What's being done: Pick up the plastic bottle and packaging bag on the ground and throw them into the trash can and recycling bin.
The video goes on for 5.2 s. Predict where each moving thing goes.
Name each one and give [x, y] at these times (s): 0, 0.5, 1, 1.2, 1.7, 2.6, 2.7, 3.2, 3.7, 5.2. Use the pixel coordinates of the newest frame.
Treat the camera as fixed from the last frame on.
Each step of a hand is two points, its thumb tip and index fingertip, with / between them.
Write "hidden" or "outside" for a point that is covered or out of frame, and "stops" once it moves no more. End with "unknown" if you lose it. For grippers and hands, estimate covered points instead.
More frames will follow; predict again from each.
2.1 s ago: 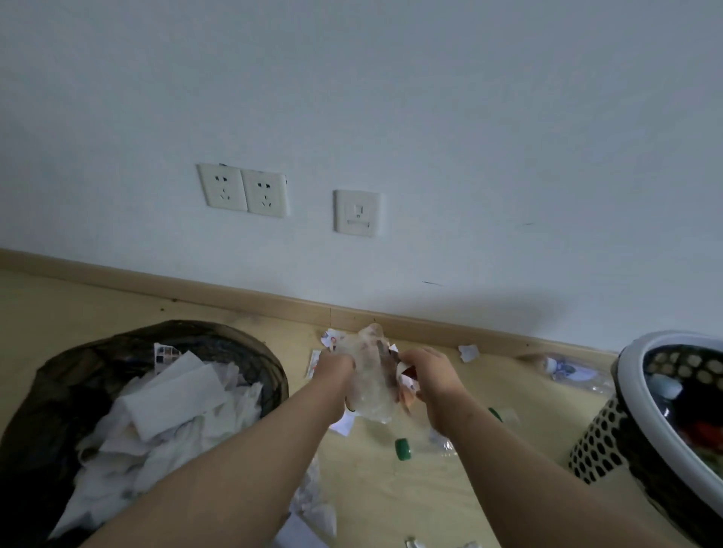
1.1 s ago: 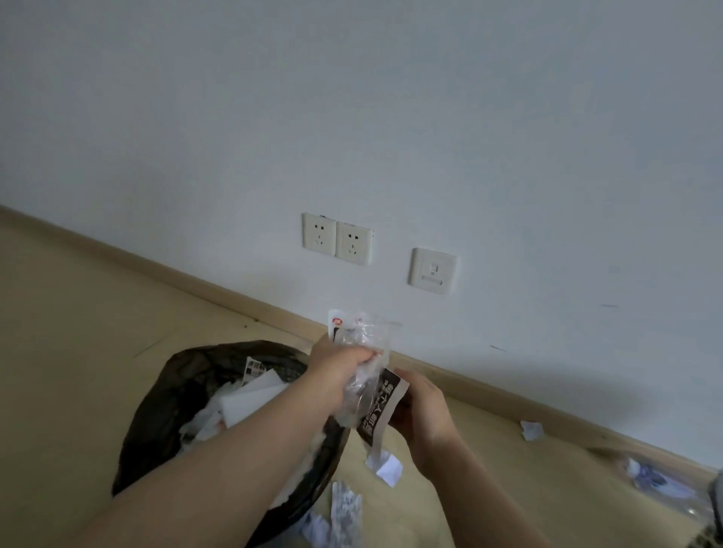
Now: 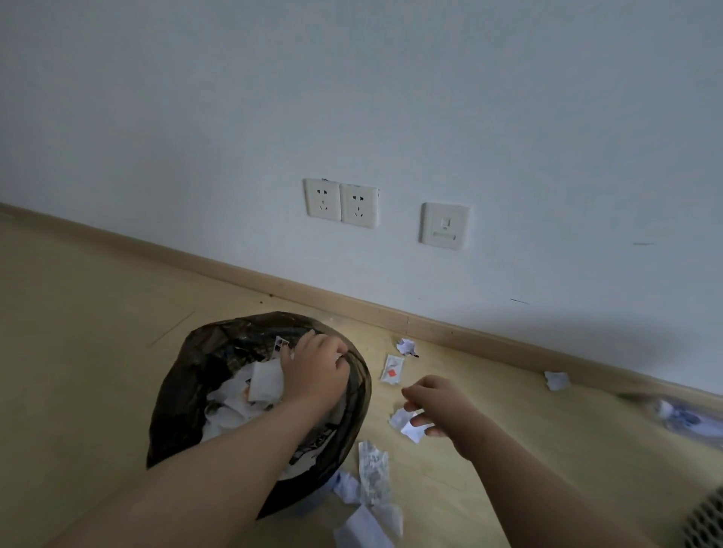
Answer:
white tissue: hidden hidden outside outside outside outside outside outside outside [471, 525]
left hand: [339, 352]/[345, 348] [473, 414]/[487, 413] [502, 497]/[511, 496] [500, 514]/[509, 514] [494, 463]/[506, 468] outside outside outside outside [377, 483]/[381, 469]
right hand: [406, 389]/[405, 396] [544, 488]/[541, 468] outside outside [555, 541]/[557, 474] outside outside outside outside [483, 475]/[480, 475]

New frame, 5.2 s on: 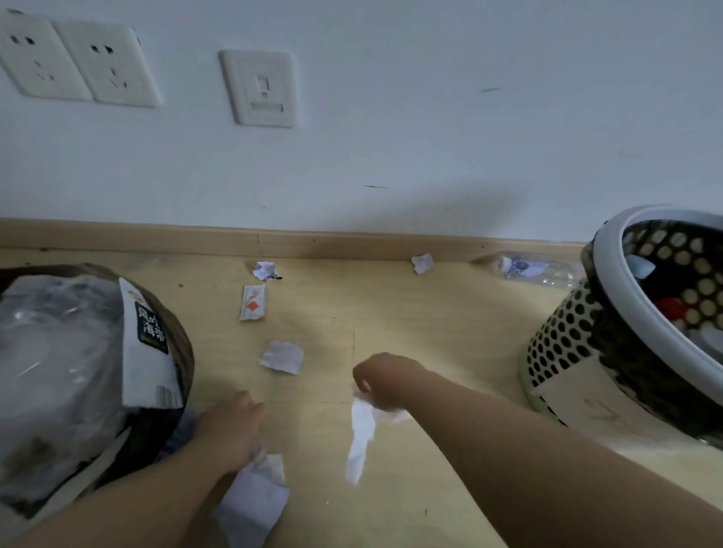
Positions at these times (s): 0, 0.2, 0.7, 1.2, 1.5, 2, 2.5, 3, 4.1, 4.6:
white tissue: [364, 429] [301, 397] [384, 414] [333, 373] [361, 402] [350, 427] [348, 431] [322, 444] [324, 441] [307, 352]
crinkled white wrapper: hidden hidden [275, 422] [315, 349] [364, 425] hidden hidden hidden hidden hidden
white paper sheet: [253, 506] [253, 506] [253, 506] [253, 506] [253, 506] outside outside hidden outside outside
small white paper scrap: hidden hidden hidden hidden outside outside outside outside outside [195, 335]
left hand: [256, 436]/[259, 417] [252, 444]/[256, 418] [288, 410]/[272, 435] [320, 360]/[324, 359] [270, 455]/[279, 432] [229, 530]/[250, 514] [206, 497]/[211, 507] outside [190, 542]/[189, 537] [220, 331]/[219, 358]
right hand: [366, 384]/[363, 383] [319, 355]/[311, 343] [388, 389]/[382, 383] [312, 351]/[313, 351] [352, 386]/[346, 390] [332, 407]/[333, 417] [318, 428]/[329, 423] [287, 444]/[297, 435] [293, 436]/[304, 432] [291, 313]/[293, 332]

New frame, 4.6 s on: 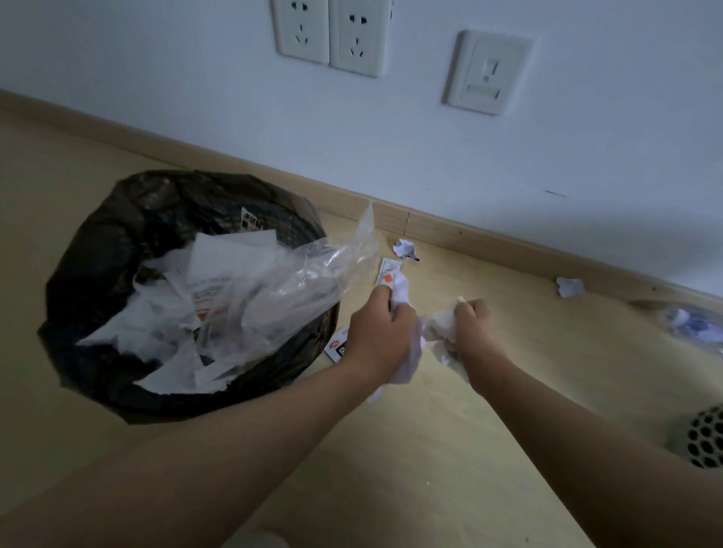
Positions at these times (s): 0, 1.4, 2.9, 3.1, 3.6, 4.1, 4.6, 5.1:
white tissue: [444, 337] [262, 276] hidden hidden hidden hidden hidden hidden
folded white paper scrap: [410, 332] [410, 332] [403, 326] [429, 326] [455, 320] [548, 288] [483, 343] [460, 296]
crumpled printed paper scrap: [404, 250] [404, 250] [404, 250] [404, 250] [420, 250] [448, 265] [442, 271] [432, 281]
crumpled white paper scrap: [569, 287] [569, 287] [569, 287] [569, 287] [569, 287] [539, 295] [499, 305] [447, 318]
left hand: [401, 292]/[398, 316] [245, 253]/[225, 231] [393, 334]/[387, 309] [406, 303]/[405, 298] [427, 265]/[426, 260] [453, 274]/[454, 271] [460, 329]/[468, 334] [428, 273]/[442, 281]
right hand: [454, 297]/[450, 314] [250, 284]/[269, 288] [405, 348]/[395, 315] [437, 344]/[431, 341] [453, 330]/[456, 335] [554, 290]/[550, 287] [492, 342]/[487, 342] [463, 300]/[460, 290]

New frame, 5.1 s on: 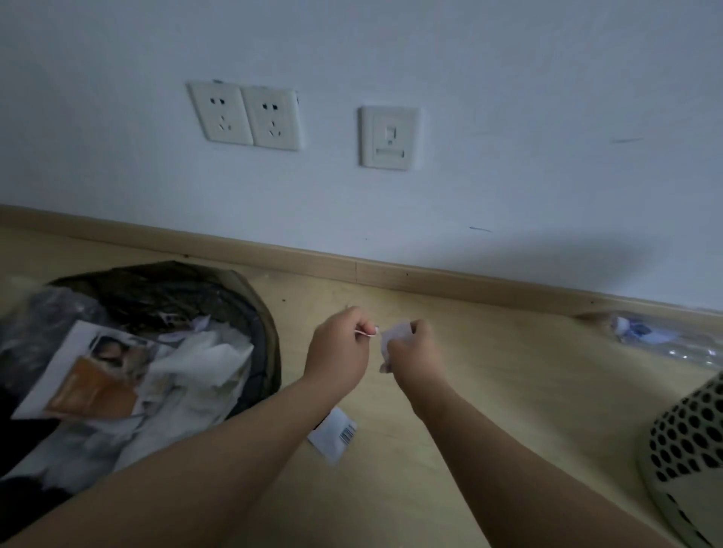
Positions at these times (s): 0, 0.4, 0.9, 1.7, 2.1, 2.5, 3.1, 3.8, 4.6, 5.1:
white snack packet with black label: [333, 434] [333, 434] [333, 434] [333, 434] [333, 434] [331, 414] [368, 396] [368, 396] [393, 420] [387, 329]
folded white paper scrap: [395, 341] [258, 296] [171, 366] [181, 383] [186, 392] stops
crumpled printed paper scrap: [366, 331] [177, 282] hidden hidden hidden hidden hidden hidden hidden hidden
crumpled white paper scrap: [387, 365] [253, 336] hidden hidden hidden hidden hidden hidden hidden hidden
small white sachet with red diamond: [340, 322] [340, 322] [340, 322] [340, 322] [340, 322] [340, 322] [343, 319] [344, 360] [373, 429] [362, 335]
left hand: [359, 323]/[373, 330] [171, 289]/[179, 289] [143, 343]/[150, 343] [224, 279]/[244, 260] [358, 398]/[367, 381] [326, 419]/[334, 388] [351, 340]/[348, 330] [340, 371]/[340, 361] [375, 430]/[374, 425] [355, 327]/[366, 332]
right hand: [399, 345]/[394, 335] [263, 301]/[261, 290] [193, 352]/[192, 338] [312, 299]/[316, 285] [417, 382]/[424, 373] [422, 395]/[425, 381] [417, 392]/[417, 386] [426, 409]/[426, 403] [401, 428]/[396, 421] [391, 340]/[385, 335]

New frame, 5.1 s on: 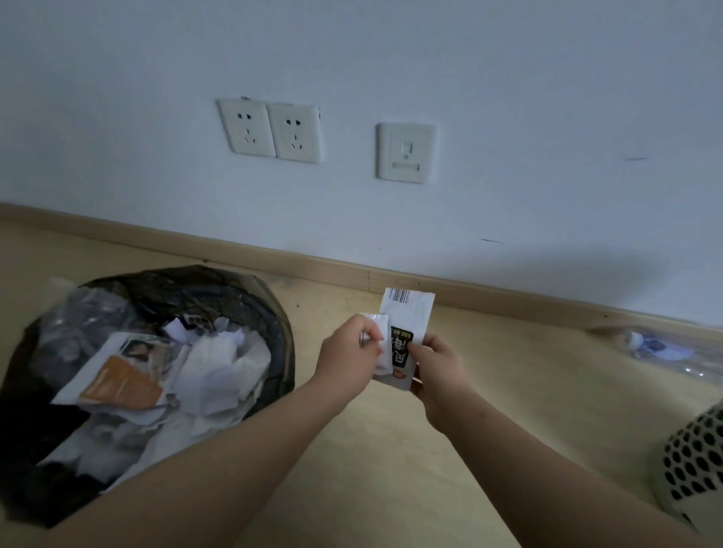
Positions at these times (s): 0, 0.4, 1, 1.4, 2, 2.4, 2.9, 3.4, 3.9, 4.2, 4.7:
white snack packet with black label: [402, 338] [308, 284] [240, 329] [305, 306] [451, 257] [431, 277] stops
white-capped clear plastic bottle: [676, 354] [676, 354] [676, 354] [676, 354] [676, 354] [676, 354] [676, 354] [714, 356] [704, 351] [664, 371] [608, 389]
trash can with black liner: [145, 386] [145, 386] [178, 397] [248, 347] [377, 296] [388, 298] stops
small white sachet with red diamond: [377, 342] [241, 290] hidden hidden hidden hidden hidden hidden hidden hidden hidden
left hand: [372, 334]/[383, 339] [221, 275]/[221, 263] [189, 330]/[192, 324] [287, 321]/[286, 311] [460, 272]/[463, 262] [534, 364]/[546, 357] [518, 447]/[497, 379] [513, 445]/[499, 370] [511, 441]/[497, 369] [508, 439]/[498, 370] [504, 429]/[486, 365]
right hand: [406, 348]/[401, 343] [317, 288]/[319, 273] [253, 360]/[267, 325] [336, 338]/[340, 335] [500, 296]/[494, 308] [580, 382]/[574, 370] [606, 388]/[615, 375] [631, 357]/[645, 332] [636, 356]/[640, 348] [587, 360]/[590, 349] [530, 380]/[531, 358]

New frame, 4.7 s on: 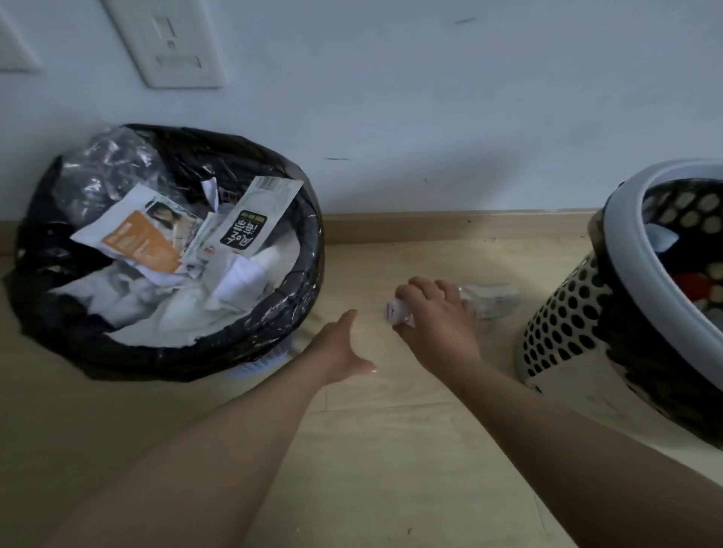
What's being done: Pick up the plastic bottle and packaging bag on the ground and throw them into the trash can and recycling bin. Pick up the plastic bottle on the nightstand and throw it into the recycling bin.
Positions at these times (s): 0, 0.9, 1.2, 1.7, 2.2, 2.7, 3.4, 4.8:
white-capped clear plastic bottle: [463, 305] outside hidden outside [721, 340] [694, 318] stops
left hand: [379, 368]/[357, 304] [628, 175]/[594, 77] outside outside [709, 311]/outside [679, 269]/[695, 240] [348, 150]/[358, 138] unknown
right hand: [394, 313]/[394, 288] outside unknown

